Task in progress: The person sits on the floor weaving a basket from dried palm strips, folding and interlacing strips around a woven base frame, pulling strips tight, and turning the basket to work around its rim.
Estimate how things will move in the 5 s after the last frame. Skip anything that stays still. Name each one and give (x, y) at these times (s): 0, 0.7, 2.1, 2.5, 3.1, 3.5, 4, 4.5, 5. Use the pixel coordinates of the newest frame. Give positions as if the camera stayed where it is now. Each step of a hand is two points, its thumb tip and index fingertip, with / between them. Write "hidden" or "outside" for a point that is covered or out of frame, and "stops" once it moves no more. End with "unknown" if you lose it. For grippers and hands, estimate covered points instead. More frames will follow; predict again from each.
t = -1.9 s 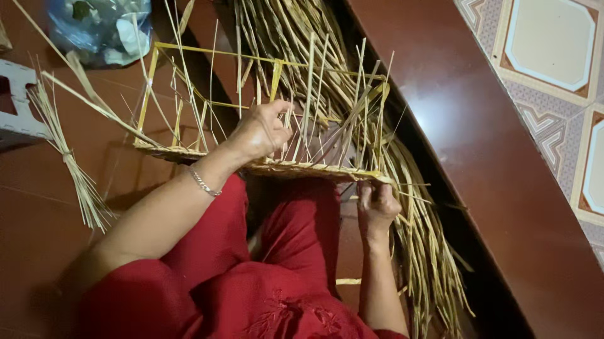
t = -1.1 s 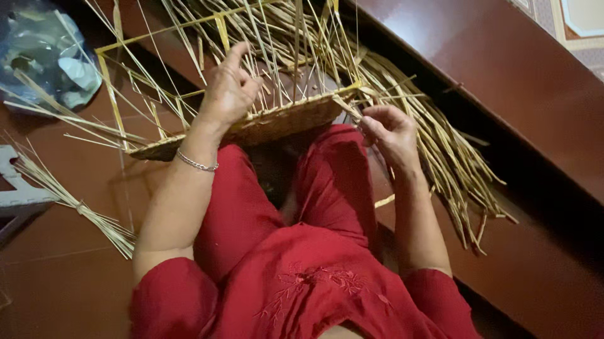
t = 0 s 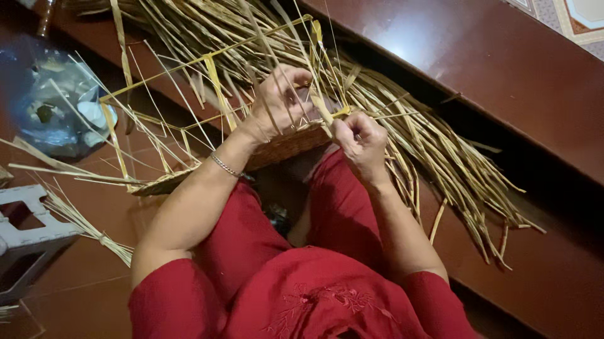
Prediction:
partly woven basket with yellow frame: (231, 115) (216, 111) (226, 137) (224, 144) (226, 156) (231, 156) (235, 160) (235, 167) (240, 177)
short dried palm strip: (323, 111) (307, 90) (323, 129) (346, 157) (344, 175) (357, 174) (355, 183) (353, 189) (351, 141)
left hand: (312, 103)/(311, 78) (312, 80)/(315, 77) (329, 131)/(335, 124) (320, 160)/(336, 147) (326, 156)/(330, 153) (332, 156)/(332, 155) (339, 181)/(342, 170) (343, 186)/(341, 176) (351, 185)/(348, 182)
right hand: (338, 120)/(344, 132) (333, 120)/(338, 120) (353, 149)/(358, 153) (368, 171)/(371, 166) (361, 190)/(362, 197) (374, 184)/(375, 193) (368, 196)/(367, 191) (362, 198)/(361, 207) (384, 191)/(362, 184)

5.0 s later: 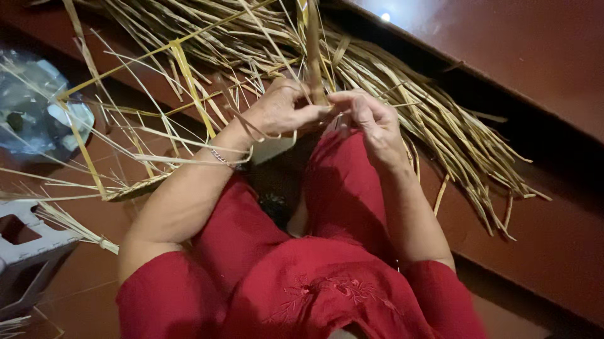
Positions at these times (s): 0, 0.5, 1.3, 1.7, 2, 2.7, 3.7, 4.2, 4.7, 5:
partly woven basket with yellow frame: (203, 113) (205, 117) (215, 128) (215, 130) (217, 131) (221, 133) (226, 143) (235, 148) (238, 152) (237, 154)
short dried palm strip: (314, 57) (316, 63) (326, 105) (324, 106) (329, 110) (331, 116) (383, 156) (394, 114) (389, 110) (370, 138)
left hand: (325, 110)/(321, 109) (305, 116)/(312, 111) (323, 93)/(322, 87) (323, 113)/(329, 106) (333, 119)/(333, 106) (339, 126)/(340, 108) (340, 146)/(340, 136) (355, 143)/(358, 135) (359, 143)/(363, 135) (355, 135)/(352, 133)
right hand: (355, 103)/(332, 101) (327, 115)/(325, 107) (338, 127)/(357, 120) (342, 127)/(360, 127) (344, 131)/(354, 130) (342, 135)/(350, 132) (426, 176)/(430, 186) (418, 129)/(416, 130) (367, 144)/(378, 139) (360, 146)/(377, 149)

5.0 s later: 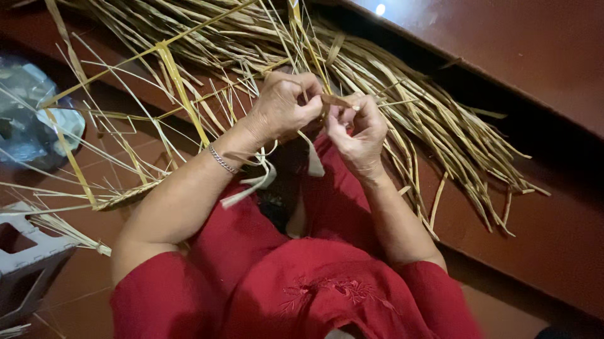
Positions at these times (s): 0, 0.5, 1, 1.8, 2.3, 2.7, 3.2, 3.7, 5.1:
partly woven basket with yellow frame: (196, 122) (202, 124) (204, 129) (209, 130) (210, 133) (213, 135) stops
short dried palm strip: (337, 101) (371, 83) (331, 108) (322, 113) (328, 115) (323, 118) (344, 140) (368, 134) (335, 125)
left hand: (322, 99)/(319, 97) (295, 100)/(315, 81) (326, 99)/(325, 93) (324, 113)/(319, 107) (322, 116)/(325, 110) (315, 124)/(326, 105) (325, 133)/(319, 121) (328, 135)/(333, 127) (332, 116)/(328, 118)
right hand: (328, 111)/(345, 111) (358, 100)/(340, 106) (349, 107)/(342, 111) (334, 126)/(345, 127) (334, 132)/(341, 125) (347, 132)/(351, 132) (363, 155)/(364, 162) (408, 141)/(408, 163) (339, 105)/(328, 103)

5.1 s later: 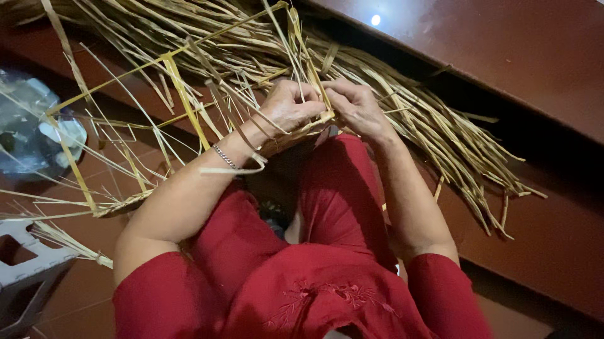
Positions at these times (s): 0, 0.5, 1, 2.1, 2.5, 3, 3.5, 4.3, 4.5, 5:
partly woven basket with yellow frame: (198, 130) (199, 129) (202, 130) (202, 136) (204, 144) (204, 155) (195, 151) (213, 143) (221, 131) (224, 131)
short dried palm strip: (326, 115) (329, 73) (361, 94) (361, 109) (353, 106) (353, 105) (341, 110) (348, 50) (338, 18) (344, 14)
left hand: (322, 105)/(319, 108) (329, 122)/(319, 118) (331, 124)/(326, 117) (284, 108)/(285, 84) (151, 178)/(155, 170) (102, 222)/(106, 214) (52, 234)/(29, 229) (78, 167)/(78, 181) (70, 153)/(72, 172) (89, 170)/(95, 177)
right hand: (329, 93)/(318, 92) (341, 91)/(336, 90) (362, 100)/(355, 97) (327, 134)/(335, 118) (317, 144)/(325, 117) (308, 135)/(310, 123) (300, 141)/(298, 121) (309, 61)/(314, 34) (316, 39)/(312, 14) (313, 44)/(315, 21)

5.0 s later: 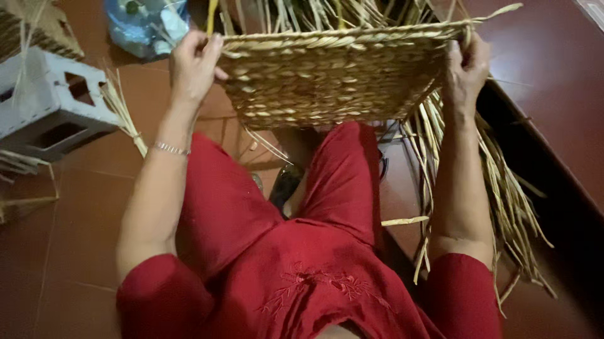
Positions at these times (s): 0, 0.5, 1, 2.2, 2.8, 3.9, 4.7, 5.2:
partly woven basket with yellow frame: (335, 61) (306, 31) (329, 88) (326, 92) (328, 95) (341, 90) (358, 54) (343, 53)
short dried palm strip: (495, 13) (489, 42) (482, 67) hidden hidden (484, 51) (469, 30) (446, 28)
long dried palm strip: hidden hidden hidden (462, 138) (453, 181) (462, 251) (287, 103) (273, 93)
left hand: (223, 27)/(219, 39) (140, 51)/(145, 51) (230, 117)/(232, 121) (223, 122)/(228, 122) (227, 123)/(228, 125) (243, 119)/(245, 114) (265, 94)/(274, 85) (253, 89)/(254, 89)
right hand: (451, 28)/(463, 11) (493, 31)/(496, 12) (449, 90)/(452, 81) (441, 141)/(446, 142) (445, 185)/(464, 183) (458, 186)/(461, 191) (292, 110)/(301, 116) (287, 95)/(286, 90)

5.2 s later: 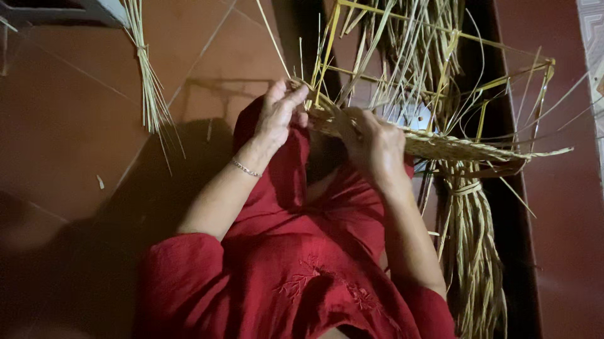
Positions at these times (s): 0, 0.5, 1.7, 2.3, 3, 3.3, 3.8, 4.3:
short dried palm strip: (550, 153) (550, 153) (545, 153) (546, 151) (546, 150) (544, 150) (542, 152) (538, 150)
long dried palm strip: (328, 105) (320, 103) (300, 92) (282, 103) (317, 110) (353, 113) (354, 107) (349, 119)
left hand: (303, 86)/(302, 86) (266, 70)/(266, 72) (284, 86)/(289, 83) (307, 116)/(306, 95) (316, 110)/(312, 96) (321, 112)/(324, 103) (322, 120)/(324, 115) (325, 108)/(323, 102)
right hand: (347, 121)/(349, 115) (366, 129)/(369, 128) (333, 116)/(341, 109) (333, 115)/(340, 106) (335, 124)/(335, 115) (336, 126)/(331, 112) (343, 118)/(367, 112) (349, 121)/(362, 115)

